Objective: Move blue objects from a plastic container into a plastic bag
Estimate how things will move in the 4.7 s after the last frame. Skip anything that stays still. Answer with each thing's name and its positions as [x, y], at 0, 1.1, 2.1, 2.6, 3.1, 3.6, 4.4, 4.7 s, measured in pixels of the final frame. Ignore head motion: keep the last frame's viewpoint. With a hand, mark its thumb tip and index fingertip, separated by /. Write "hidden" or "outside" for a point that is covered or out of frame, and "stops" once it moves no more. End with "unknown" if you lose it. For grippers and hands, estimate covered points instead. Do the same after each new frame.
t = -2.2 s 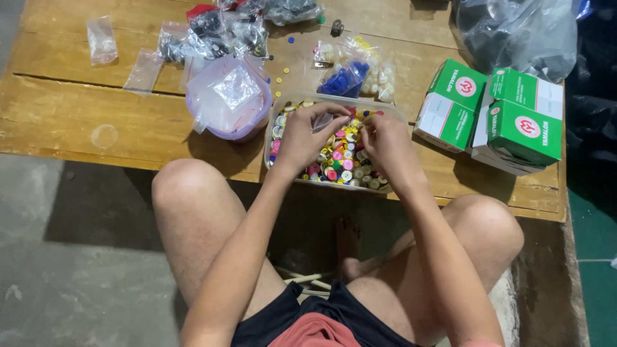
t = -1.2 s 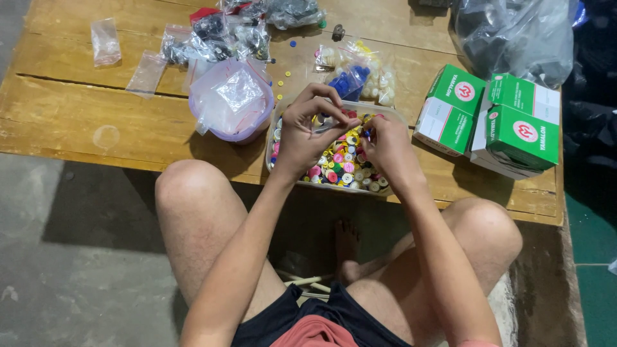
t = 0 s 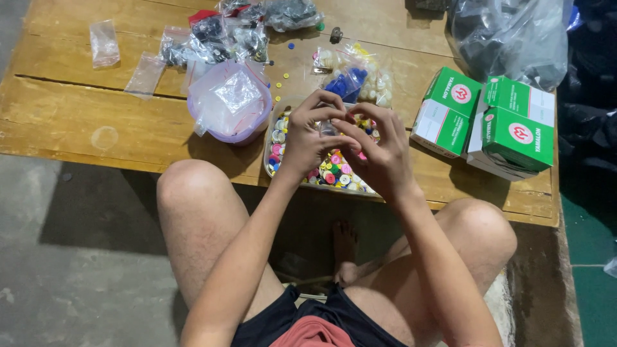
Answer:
small clear zip bag with blue buttons: [328, 129] [334, 144] [312, 119] [314, 126] [312, 119] [321, 122] [306, 119] [306, 112]
left hand: [363, 142]/[352, 120] [354, 122]/[361, 120] [322, 94]/[319, 85] [323, 138]/[314, 118] [327, 121]/[320, 103] [342, 130]/[334, 108] [298, 84]/[319, 93] [296, 85]/[313, 82]
right hand: [345, 133]/[335, 119] [344, 142]/[346, 138] [336, 140]/[336, 124] [329, 134]/[330, 128] [343, 126]/[347, 116] [355, 115]/[354, 105] [341, 147]/[341, 139] [356, 127]/[345, 117]

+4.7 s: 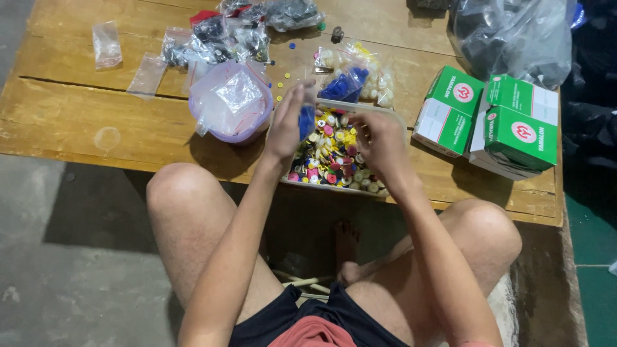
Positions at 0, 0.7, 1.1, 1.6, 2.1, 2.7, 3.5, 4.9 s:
small clear zip bag with blue buttons: [307, 114] [303, 106] [306, 109] [307, 106] [311, 108] [311, 112] [327, 122] [311, 103]
left hand: [296, 86]/[313, 84] [321, 94]/[318, 83] [323, 95]/[320, 84] [315, 96]/[319, 93] [321, 95]/[325, 96] [329, 104]/[321, 95] [351, 133]/[338, 104] [320, 87]/[325, 93]
right hand: [357, 128]/[346, 118] [357, 145]/[354, 135] [362, 145]/[360, 142] [370, 134]/[368, 126] [346, 140]/[350, 132] [357, 135]/[350, 129] [363, 113]/[360, 114] [321, 163]/[319, 134]

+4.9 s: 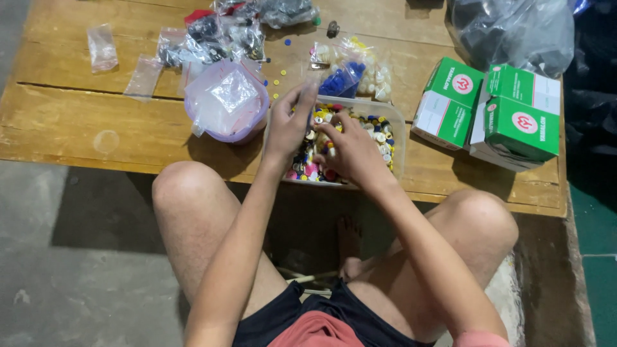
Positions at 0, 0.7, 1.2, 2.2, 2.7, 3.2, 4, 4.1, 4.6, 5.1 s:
small clear zip bag with blue buttons: [307, 98] [308, 107] [318, 106] [315, 102] [303, 102] [296, 100] [296, 98] [298, 99] [328, 111] [304, 98]
small blue button: hidden hidden hidden hidden hidden hidden hidden [312, 127] [352, 98] hidden
left hand: [315, 81]/[321, 88] [300, 83]/[321, 94] [313, 81]/[333, 98] [312, 77]/[329, 84] [295, 76]/[316, 84] [286, 72]/[307, 76] [283, 71]/[307, 79] [290, 74]/[307, 80] [353, 104]/[355, 113] [327, 91]/[315, 90]
right hand: [320, 159]/[317, 129] [353, 133]/[352, 121] [346, 139]/[345, 133] [348, 139]/[338, 119] [310, 148]/[298, 137] [312, 140]/[310, 136] [306, 135]/[299, 130] [315, 128]/[308, 121] [362, 96]/[351, 88] [359, 146]/[369, 133]

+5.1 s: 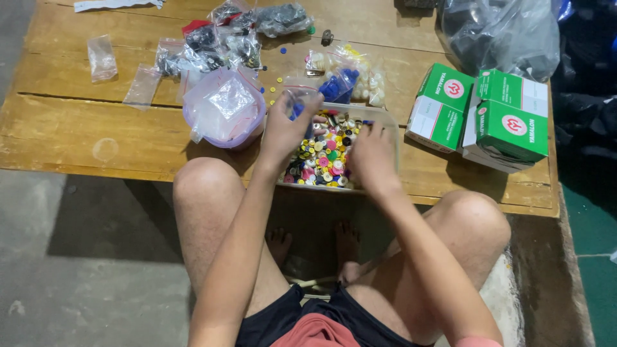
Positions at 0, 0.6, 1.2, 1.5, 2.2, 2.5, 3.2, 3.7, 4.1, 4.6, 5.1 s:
small clear zip bag with blue buttons: [300, 102] [300, 100] [298, 104] [300, 108] [299, 118] [318, 123] [318, 111] [309, 113] [305, 109] stops
left hand: [322, 95]/[310, 95] [321, 90]/[310, 83] [309, 92]/[302, 92] [309, 98]/[313, 105] [314, 108]/[313, 115] [334, 130]/[328, 108] [320, 95]/[326, 95] [325, 105]/[313, 93] [323, 107]/[305, 89] [321, 103]/[299, 86] [327, 106]/[307, 89]
right hand: [354, 149]/[364, 137] [360, 143]/[364, 135] [343, 133]/[324, 120] [336, 141]/[335, 137] [338, 135]/[335, 131] [348, 120]/[346, 114] [361, 132]/[349, 125] [345, 141]/[345, 135] [342, 133]/[344, 131] [319, 136]/[320, 127] [325, 138]/[326, 134]

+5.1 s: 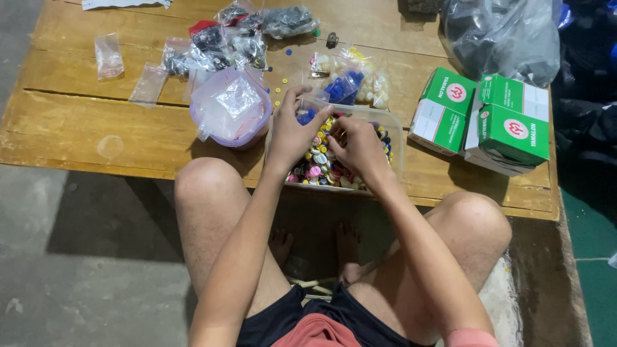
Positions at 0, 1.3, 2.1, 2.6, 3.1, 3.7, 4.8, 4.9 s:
small clear zip bag with blue buttons: [308, 110] [319, 114] [310, 106] [314, 106] [316, 111] [319, 118] [326, 129] [326, 128]
left hand: [333, 107]/[313, 90] [338, 117]/[321, 93] [304, 82]/[314, 86] [312, 88]/[315, 89] [332, 103]/[329, 101] [338, 122]/[331, 102] [344, 137]/[342, 115] [344, 138]/[343, 115]
right hand: [330, 139]/[330, 135] [350, 114]/[350, 109] [338, 138]/[338, 135] [337, 143]/[334, 138] [340, 132]/[339, 122] [343, 122]/[344, 114] [343, 125]/[336, 116] [344, 123]/[337, 112]

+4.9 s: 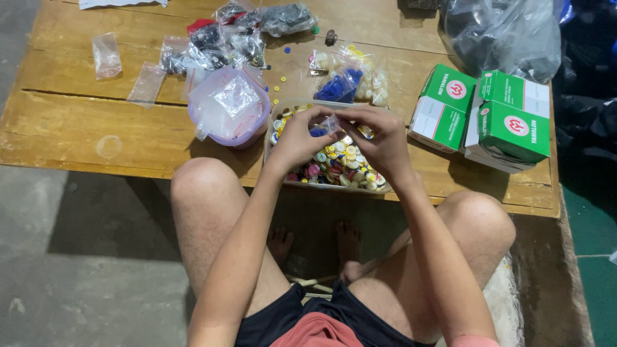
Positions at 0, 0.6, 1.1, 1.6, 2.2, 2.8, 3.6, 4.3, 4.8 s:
small clear zip bag with blue buttons: [323, 127] [314, 110] [305, 114] [302, 106] [300, 105] [295, 105] [299, 106] [302, 109] [302, 110]
left hand: [341, 137]/[340, 114] [332, 103]/[326, 112] [330, 107]/[313, 103] [317, 97]/[308, 92] [321, 96]/[307, 87] [316, 94]/[307, 91] [317, 93]/[306, 87] [320, 100]/[309, 93] [325, 100]/[314, 94]
right hand: [340, 122]/[333, 111] [355, 127]/[347, 116] [348, 139]/[344, 131] [322, 162]/[314, 157] [328, 153]/[325, 147] [317, 169]/[323, 171] [353, 148]/[346, 141] [327, 153]/[325, 147] [326, 130]/[326, 126]

